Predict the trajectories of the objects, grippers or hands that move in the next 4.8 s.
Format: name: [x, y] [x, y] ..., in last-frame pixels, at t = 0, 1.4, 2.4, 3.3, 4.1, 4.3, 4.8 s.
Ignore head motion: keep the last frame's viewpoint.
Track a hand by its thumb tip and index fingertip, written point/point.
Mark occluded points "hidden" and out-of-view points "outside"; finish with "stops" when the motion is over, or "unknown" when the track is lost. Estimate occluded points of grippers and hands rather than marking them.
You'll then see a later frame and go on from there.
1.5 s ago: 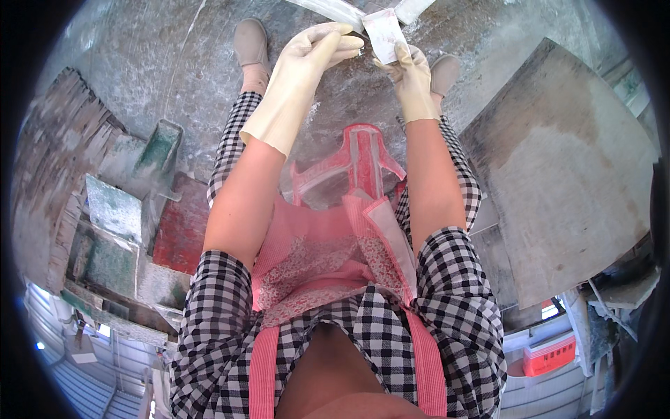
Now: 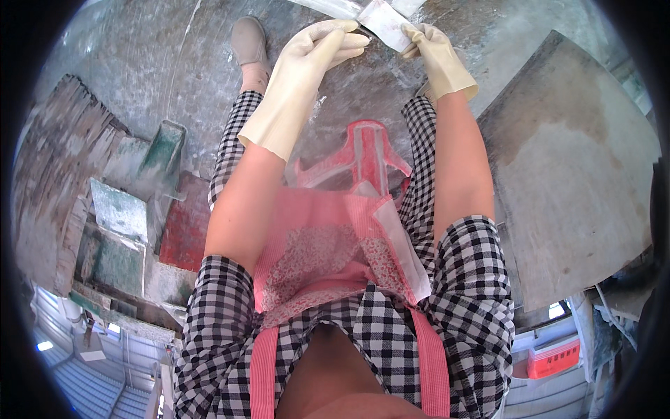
small white rectangular scraper card: [386, 24] [375, 29] [394, 36] [395, 37] [403, 43] [398, 58] [398, 32]
right hand: [403, 27]/[402, 35] [369, 44]/[380, 1] [403, 39]/[446, 21] [406, 46]/[401, 43] [419, 53]/[411, 50] [414, 50]/[411, 44] [407, 6]/outside

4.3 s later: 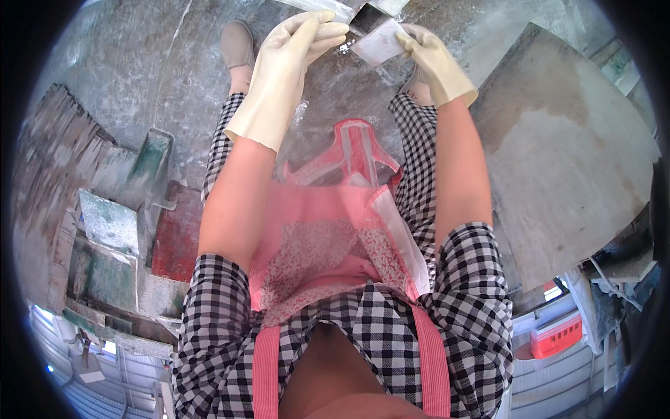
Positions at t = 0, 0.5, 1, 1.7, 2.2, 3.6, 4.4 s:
small white rectangular scraper card: [380, 43] [380, 17] [387, 26] [379, 32] stops
left hand: [315, 17]/[331, 18] [310, 16]/[327, 15] [319, 20]/[335, 20] [321, 25]/[335, 25] [324, 30]/[338, 30] [292, 25]/[309, 22] [280, 47]/[293, 41]
right hand: [395, 34]/[392, 30] outside [403, 34]/[402, 38] [396, 34]/[395, 37] [396, 32]/[397, 39] [411, 44]/[408, 45] [415, 48]/[413, 45]

